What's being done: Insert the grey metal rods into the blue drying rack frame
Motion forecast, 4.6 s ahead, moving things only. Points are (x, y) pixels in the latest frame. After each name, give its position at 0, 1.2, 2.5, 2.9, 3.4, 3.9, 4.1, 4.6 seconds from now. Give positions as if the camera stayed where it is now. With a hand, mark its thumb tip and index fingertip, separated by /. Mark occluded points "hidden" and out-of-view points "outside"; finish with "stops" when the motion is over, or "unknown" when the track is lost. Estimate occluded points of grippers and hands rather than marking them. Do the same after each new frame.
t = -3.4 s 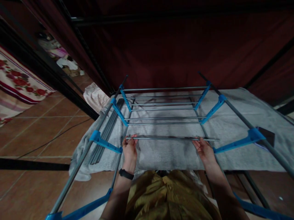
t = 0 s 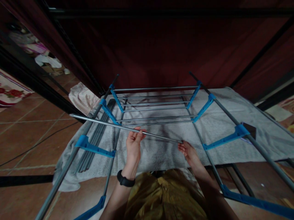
grey metal rod: (135, 130) (129, 128) (121, 126) (121, 124) (120, 120) (119, 117) (119, 115) (122, 104)
left hand: (142, 132)/(140, 130) (145, 133)/(142, 129) (149, 136)/(145, 131) (147, 135)/(143, 131) (148, 136)/(145, 130) (152, 137)/(148, 131) (152, 137)/(148, 131) (156, 141)/(153, 134)
right hand: (183, 143)/(183, 143) (179, 142)/(178, 146) (175, 147)/(174, 147) (169, 152)/(168, 150) (169, 153)/(167, 154) (170, 153)/(166, 151) (169, 154)/(166, 153) (163, 156)/(161, 157)

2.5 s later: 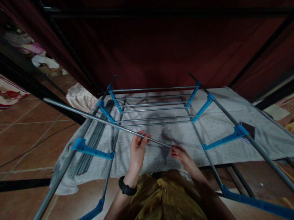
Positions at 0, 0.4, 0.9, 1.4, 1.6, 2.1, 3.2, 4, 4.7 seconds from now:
grey metal rod: (120, 127) (120, 125) (119, 121) (118, 119) (118, 116) (120, 105) (149, 86) (183, 105) (167, 134)
left hand: (148, 137)/(144, 133) (146, 136)/(142, 132) (147, 137)/(144, 132) (151, 138)/(147, 132) (151, 138)/(147, 132) (155, 142)/(152, 135) (159, 151)/(160, 144) (147, 150)/(148, 146) (139, 156)/(142, 151)
right hand: (175, 148)/(174, 148) (168, 153)/(168, 151) (169, 154)/(167, 155) (169, 154)/(165, 152) (169, 155)/(165, 154) (163, 157)/(160, 158) (156, 160)/(153, 157) (167, 140)/(165, 134) (169, 135)/(168, 131)

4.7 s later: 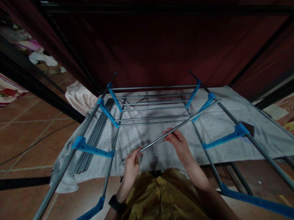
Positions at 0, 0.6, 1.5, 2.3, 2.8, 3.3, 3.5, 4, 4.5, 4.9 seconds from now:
grey metal rod: (168, 133) (161, 141) (154, 147) (148, 151) (146, 153) (146, 153) (147, 153) (147, 153) (146, 154) (148, 152)
left hand: (139, 155)/(142, 150) (145, 154)/(147, 148) (138, 155)/(142, 151) (140, 155)/(143, 150) (143, 156)/(147, 153) (143, 156)/(147, 153) (145, 156)/(148, 153) stops
right hand: (170, 134)/(168, 130) (168, 139)/(167, 137) (189, 133)/(190, 133) (191, 135)/(194, 133) (193, 136)/(194, 136) (193, 137)/(194, 137) (193, 138)/(195, 137) (194, 138)/(196, 138) (192, 138)/(193, 137) (190, 136)/(190, 136)

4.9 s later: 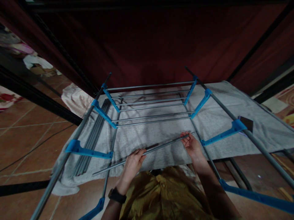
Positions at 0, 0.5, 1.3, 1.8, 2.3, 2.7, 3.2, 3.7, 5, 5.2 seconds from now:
grey metal rod: (147, 152) (152, 147) (153, 147) (160, 144) (161, 143) (162, 141) (164, 140) stops
left hand: (145, 155)/(147, 152) (134, 156)/(136, 152) (135, 156)/(137, 153) (129, 158)/(131, 154) (126, 155)/(127, 153) (128, 155)/(129, 152) (132, 155)/(132, 153) (133, 156)/(133, 154) (137, 157)/(137, 156) (136, 156)/(135, 155)
right hand: (188, 133)/(188, 133) (193, 133)/(193, 132) (183, 137)/(185, 135) (189, 133)/(190, 134) (190, 132)/(191, 134) (184, 135)/(186, 135) (180, 135)/(182, 134) (178, 135)/(180, 135) (174, 136)/(175, 135) (173, 137)/(175, 135)

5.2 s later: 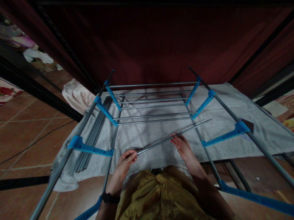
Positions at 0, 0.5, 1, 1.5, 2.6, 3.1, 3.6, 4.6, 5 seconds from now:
grey metal rod: (168, 139) (168, 138) (168, 138) (166, 139) (165, 140) (163, 141) stops
left hand: (137, 154)/(136, 153) (134, 153)/(132, 151) (137, 153)/(135, 152) (135, 152)/(133, 154) (133, 157)/(132, 156) (130, 157)/(130, 157) (124, 151)/(121, 151) (118, 150)/(119, 150) (120, 150)/(120, 150)
right hand: (175, 137)/(176, 135) (175, 136)/(176, 136) (173, 137)/(174, 136) (175, 136)/(176, 136) (182, 134)/(184, 133) (194, 129)/(193, 129) (200, 129)/(199, 128) stops

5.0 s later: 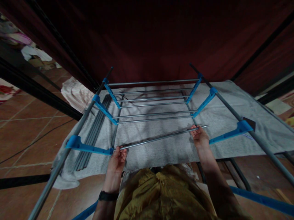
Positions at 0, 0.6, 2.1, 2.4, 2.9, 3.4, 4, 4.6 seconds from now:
left hand: (120, 148)/(120, 149) (120, 147)/(119, 151) (127, 148)/(122, 147) (130, 148)/(125, 146) (129, 147)/(123, 145) (130, 150)/(131, 147) (140, 150)/(143, 146) (142, 147)/(148, 142)
right hand: (199, 126)/(198, 127) (198, 127)/(197, 127) (185, 131)/(186, 132) (180, 133)/(182, 133) (178, 134)/(180, 134) stops

